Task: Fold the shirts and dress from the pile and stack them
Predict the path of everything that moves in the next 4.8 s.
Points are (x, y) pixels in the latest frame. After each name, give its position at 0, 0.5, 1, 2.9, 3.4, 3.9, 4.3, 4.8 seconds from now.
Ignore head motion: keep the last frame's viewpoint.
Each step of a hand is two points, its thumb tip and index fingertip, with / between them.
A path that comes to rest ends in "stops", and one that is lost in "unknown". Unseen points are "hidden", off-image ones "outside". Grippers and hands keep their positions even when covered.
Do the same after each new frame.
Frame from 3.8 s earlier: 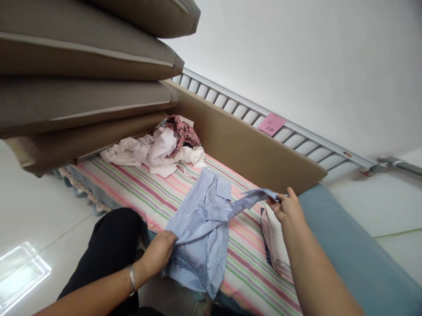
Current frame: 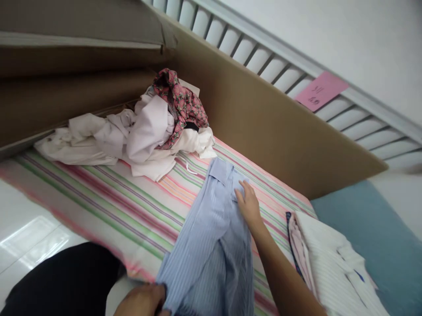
light blue striped shirt: (212, 246) (216, 269) (221, 309) (226, 228) (230, 229) (220, 243) (206, 268) (208, 275)
right hand: (237, 189)/(239, 181) outside outside (260, 203)/(256, 197) unknown

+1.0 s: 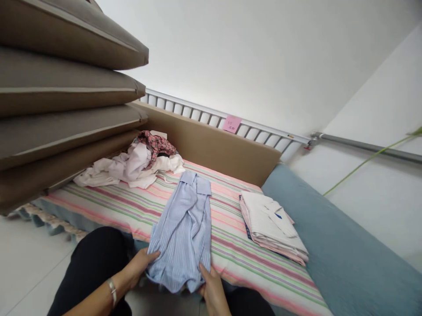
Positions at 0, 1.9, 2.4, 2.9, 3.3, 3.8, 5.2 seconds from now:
light blue striped shirt: (185, 231) (193, 207) (193, 204) (187, 211) (179, 223) (179, 223) (184, 216)
left hand: (163, 250)/(165, 253) (187, 175)/(189, 181) (175, 205)/(172, 209) (166, 212)/(164, 209) (163, 223)/(161, 223) (155, 218)/(150, 221) (188, 182)/(187, 185)
right hand: (201, 262)/(198, 253) (211, 189)/(210, 187) unknown

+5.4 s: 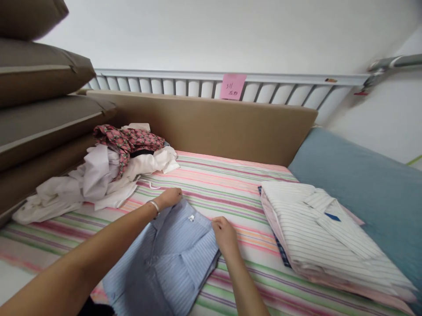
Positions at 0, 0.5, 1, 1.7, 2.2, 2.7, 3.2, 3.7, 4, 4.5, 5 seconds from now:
light blue striped shirt: (166, 259) (164, 266) (161, 271) (155, 272) (152, 276) (152, 277) (155, 277) (149, 280) (156, 275) (166, 274) (158, 273)
left hand: (181, 196)/(182, 198) (116, 231)/(119, 222) (133, 265)/(132, 241) (113, 254)/(104, 256) (99, 262)/(89, 268) (126, 295)/(130, 263) (164, 215)/(168, 210) (142, 206)/(151, 204) (156, 202)/(160, 204) (170, 202)/(173, 200) (159, 244)/(158, 223)
right hand: (214, 221)/(212, 222) (210, 221)/(214, 210) (193, 306)/(199, 278) outside outside outside (204, 239)/(206, 228) (197, 250)/(193, 242) (202, 238)/(200, 245) (209, 232)/(208, 239) (188, 225)/(192, 216)

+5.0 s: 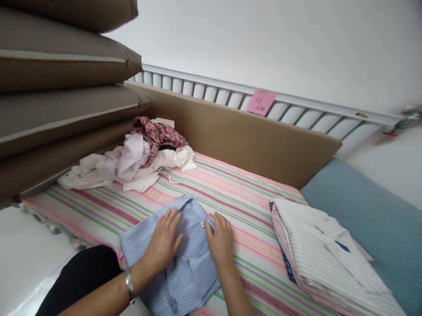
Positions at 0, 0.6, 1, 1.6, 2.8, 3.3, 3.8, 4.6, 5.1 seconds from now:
light blue striped shirt: (178, 256) (173, 253) (178, 254) (179, 255) (174, 255) (175, 255) (178, 246) outside (344, 257)
left hand: (180, 232)/(181, 213) (184, 243)/(185, 221) (185, 243)/(186, 222) (185, 243)/(186, 223) (167, 210)/(159, 210) (180, 211)/(176, 210) (187, 213)/(189, 209) (354, 243)/(346, 230) (305, 217)/(300, 210)
right hand: (207, 221)/(210, 214) (198, 201)/(194, 199) (212, 205)/(212, 200) (221, 243)/(222, 247) (223, 312)/(224, 298) (210, 263)/(211, 257) (208, 261)/(209, 247) outside unknown

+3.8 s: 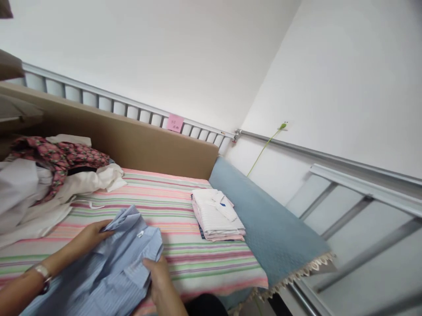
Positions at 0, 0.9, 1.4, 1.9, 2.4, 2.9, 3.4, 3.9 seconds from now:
light blue striped shirt: (109, 268) (238, 214) (223, 212) (218, 212) (217, 214) (219, 211) stops
left hand: (117, 232)/(119, 228) (218, 201)/(216, 196) (207, 198)/(205, 195) (204, 197)/(198, 191) (218, 217)/(213, 204) (187, 235)/(192, 217) (97, 295)/(112, 267) (101, 293)/(108, 270)
right hand: (141, 261)/(143, 251) (254, 201)/(250, 198) unknown

